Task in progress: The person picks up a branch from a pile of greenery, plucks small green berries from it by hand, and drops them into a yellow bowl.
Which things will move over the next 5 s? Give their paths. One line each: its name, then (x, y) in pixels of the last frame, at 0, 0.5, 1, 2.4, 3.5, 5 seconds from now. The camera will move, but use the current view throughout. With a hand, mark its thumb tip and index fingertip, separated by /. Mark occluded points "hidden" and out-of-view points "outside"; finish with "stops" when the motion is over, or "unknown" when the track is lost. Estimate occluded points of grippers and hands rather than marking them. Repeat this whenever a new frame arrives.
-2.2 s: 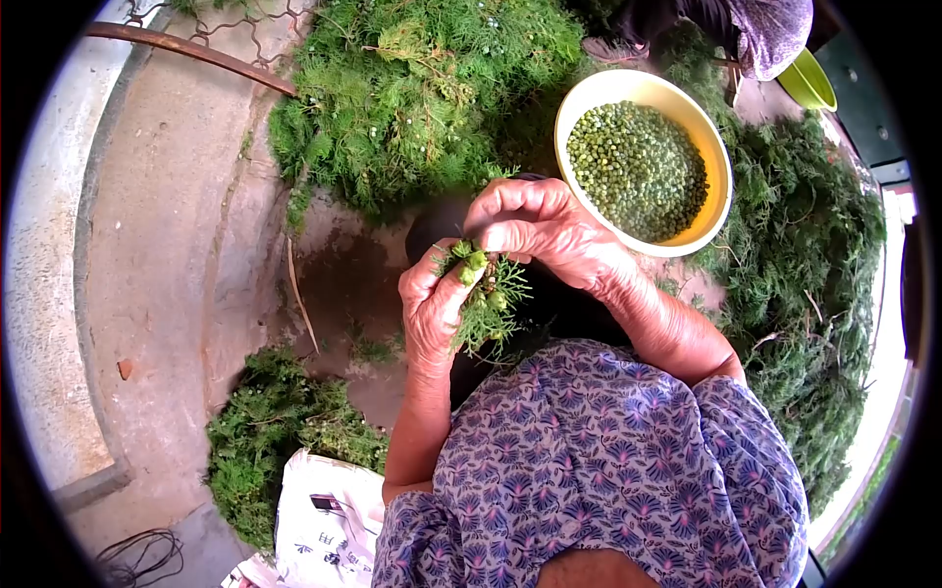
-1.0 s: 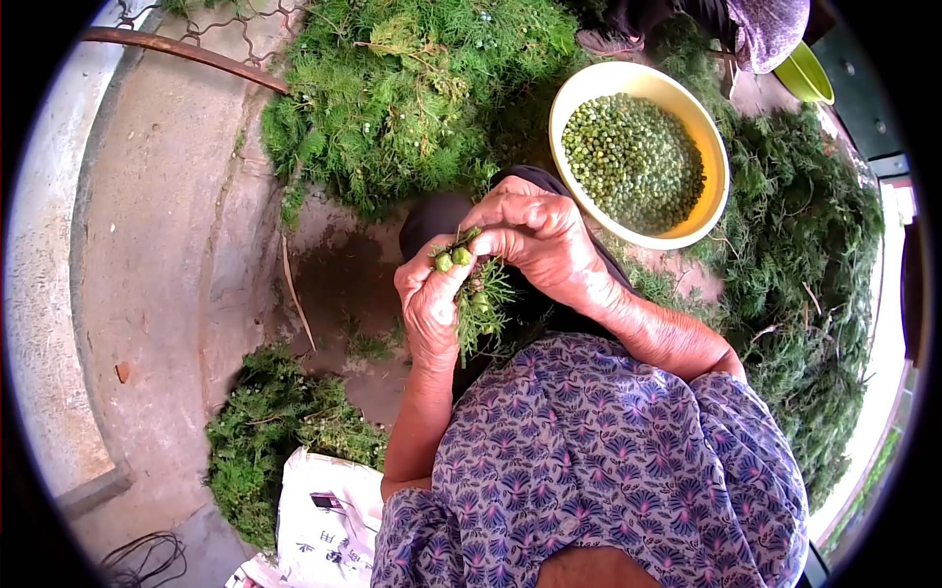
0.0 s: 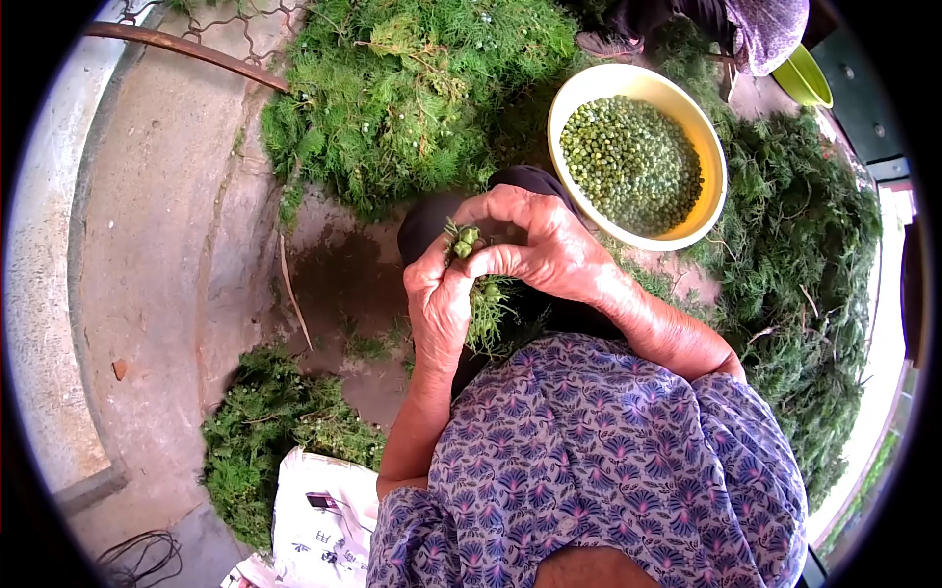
left hand: (474, 247)/(478, 241) (488, 252)/(492, 248) (481, 249)/(489, 255) (416, 226)/(434, 227) (422, 220)/(435, 237) (405, 232)/(412, 245)
right hand: (469, 272)/(466, 224) (473, 278)/(460, 232) (491, 197)/(486, 218) (690, 135)/(681, 132) (497, 228)/(491, 216) (468, 299)/(467, 281)

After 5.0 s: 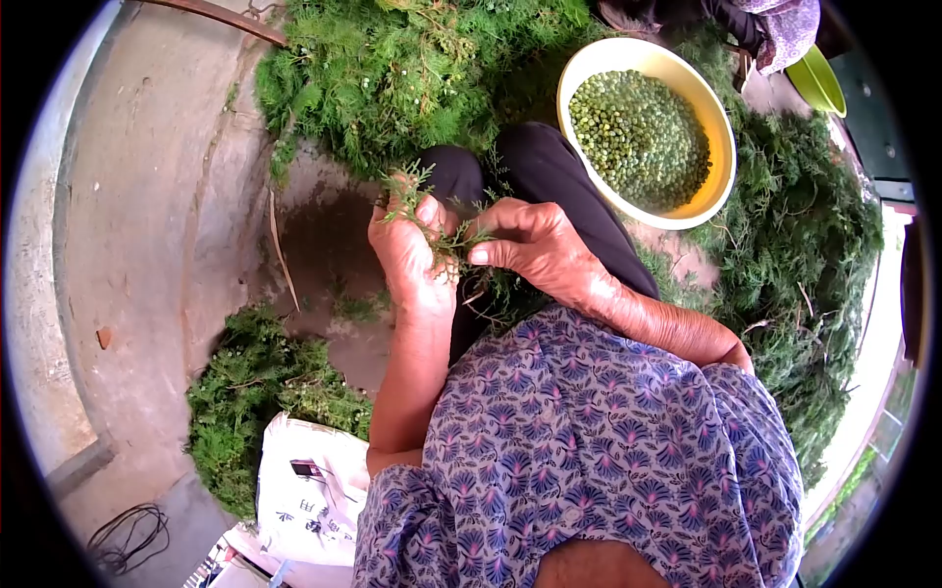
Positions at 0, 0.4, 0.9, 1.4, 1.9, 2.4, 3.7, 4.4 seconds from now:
green cypress branch with berries: (474, 270) (494, 266) (462, 232) (391, 235) (363, 269) (364, 237) (371, 194) (380, 233)
left hand: (407, 183)/(414, 198) (432, 168)/(443, 190) (359, 142)/(372, 145) (151, 268)/(157, 268) (211, 321)/(209, 316) (214, 339)/(211, 333) (357, 206)/(361, 211) (311, 220)/(330, 223)
right hand: (473, 259)/(473, 240) (510, 206)/(506, 202) (688, 114)/(698, 98) (461, 247)/(449, 241) (419, 255)/(380, 224) (413, 256)/(389, 198) (402, 220)/(409, 215) (369, 220)/(361, 209)

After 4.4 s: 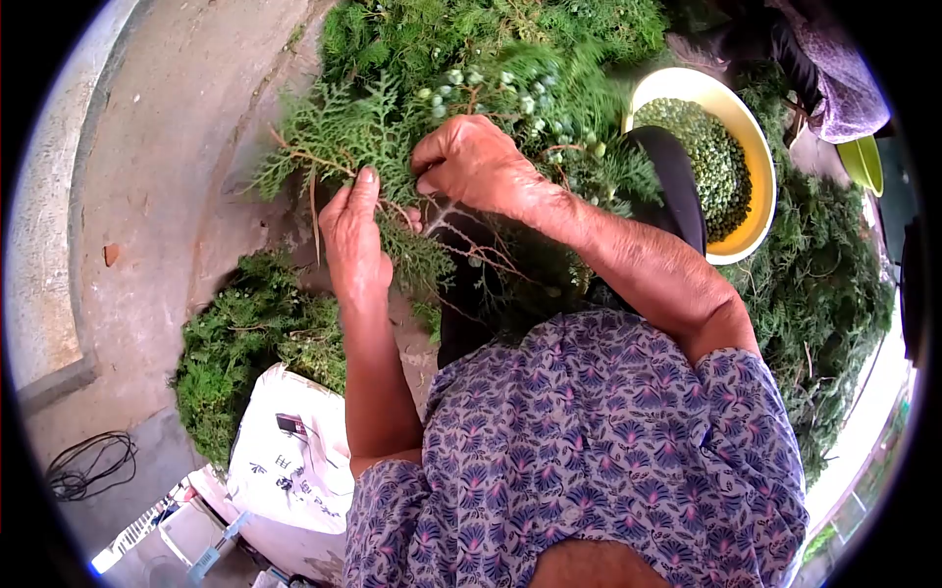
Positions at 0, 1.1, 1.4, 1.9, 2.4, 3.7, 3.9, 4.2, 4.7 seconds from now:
green cypress branch with berries: (434, 198) (470, 212) (471, 199) (463, 171) (462, 159) (472, 177) (480, 181) (478, 201) (479, 197)
left hand: (370, 169)/(385, 178) (454, 247)/(446, 238) (524, 258)/(530, 239) (449, 177)/(457, 165) (445, 184)/(451, 190) (504, 219)/(498, 217) (480, 211)/(479, 198) (427, 228)/(435, 218) (481, 243)/(502, 230)
right hand: (427, 183)/(421, 171) (498, 201)/(484, 189) (499, 192)/(482, 181) (505, 177)/(488, 172) (521, 181)/(518, 141) (513, 206)/(507, 195) (568, 171)/(563, 154) (739, 148)/(744, 133) (592, 189)/(583, 176)

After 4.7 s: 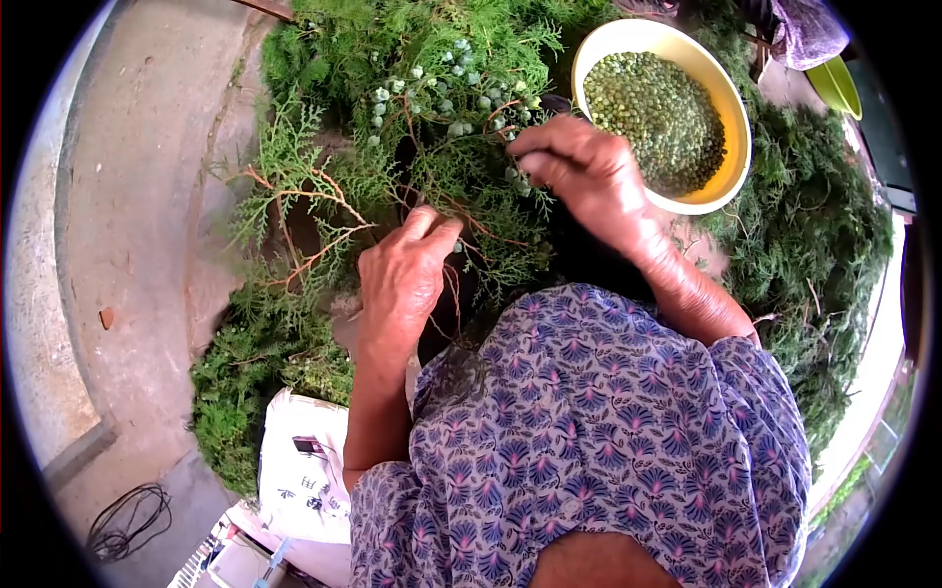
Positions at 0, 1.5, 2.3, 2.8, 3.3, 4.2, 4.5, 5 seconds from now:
green cypress branch with berries: (422, 194) (459, 191) (489, 195) (466, 180) (468, 177) (489, 194) (490, 194) (468, 195)
left hand: (434, 240)/(453, 222) (487, 228)/(481, 221) (550, 215)/(549, 210) (492, 189)/(499, 199) (493, 206)/(500, 209) (515, 229)/(504, 214) (506, 212)/(505, 197) (501, 202)/(493, 198)
right hand: (535, 162)/(521, 150) (536, 202)/(527, 198) (623, 111)/(617, 97) (536, 200)/(526, 159) (535, 194)/(527, 181) (527, 153)/(513, 153) (528, 160)/(506, 160) (505, 188)/(498, 186)

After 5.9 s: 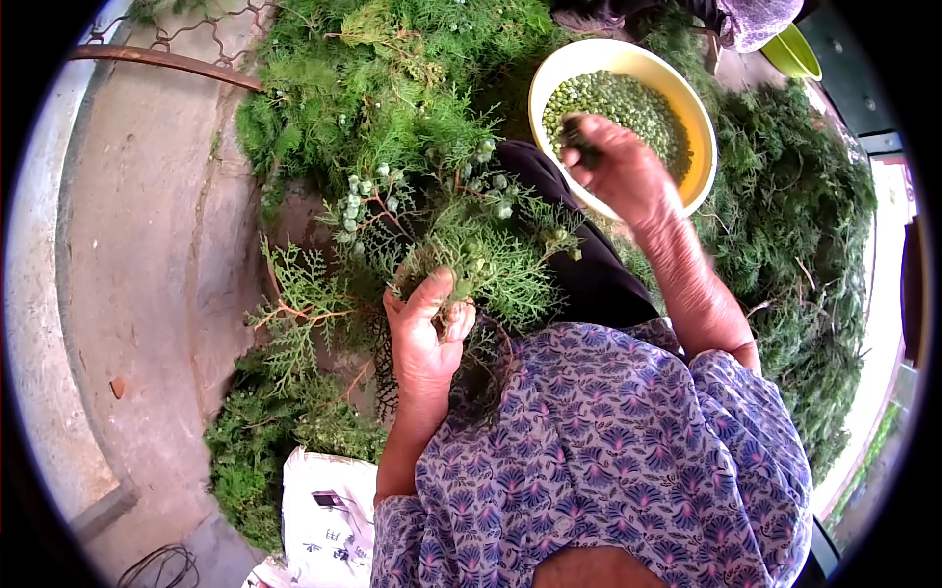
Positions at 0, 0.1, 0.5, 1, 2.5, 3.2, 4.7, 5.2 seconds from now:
green cypress branch with berries: (446, 253) (446, 254) (441, 255) (438, 256) (427, 260) (434, 275) (415, 249) (413, 246)
left hand: (421, 270)/(440, 269) (420, 274)/(435, 270) (430, 281)/(442, 275) (442, 274)/(440, 267) (435, 274)/(441, 268) (460, 284)/(448, 270) (414, 260)/(412, 242) (415, 271)/(407, 252)
right hand: (590, 117)/(570, 126) (626, 118)/(611, 109) (695, 121)/(695, 106) (607, 129)/(597, 111) (468, 270)/(461, 244) (516, 207)/(502, 219) (460, 272)/(450, 262) (511, 198)/(505, 199)

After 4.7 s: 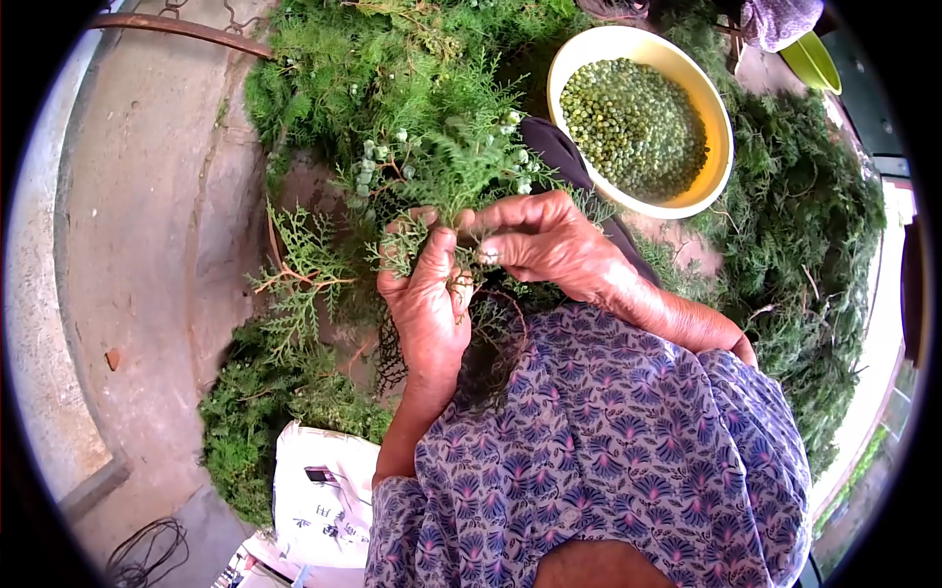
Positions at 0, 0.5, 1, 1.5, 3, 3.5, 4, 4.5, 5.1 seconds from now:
green cypress branch with berries: (434, 218) (431, 215) (438, 227) (449, 243) (464, 225) (464, 214) (464, 215) (462, 221) (462, 223)
left hand: (432, 229)/(431, 211) (432, 242)/(424, 221) (401, 253)/(415, 222) (327, 303)/(357, 286) (516, 217)/(521, 210) (515, 229)/(515, 213) (521, 241)/(516, 225) (522, 249)/(520, 241) (528, 253)/(524, 254)
right hand: (481, 245)/(470, 234) (537, 172)/(531, 173) (668, 96)/(662, 88) (640, 141)/(632, 125) (593, 302)/(584, 291) (549, 226)/(539, 182) (531, 229)/(527, 207) (540, 204)/(519, 194) (527, 205)/(508, 213)

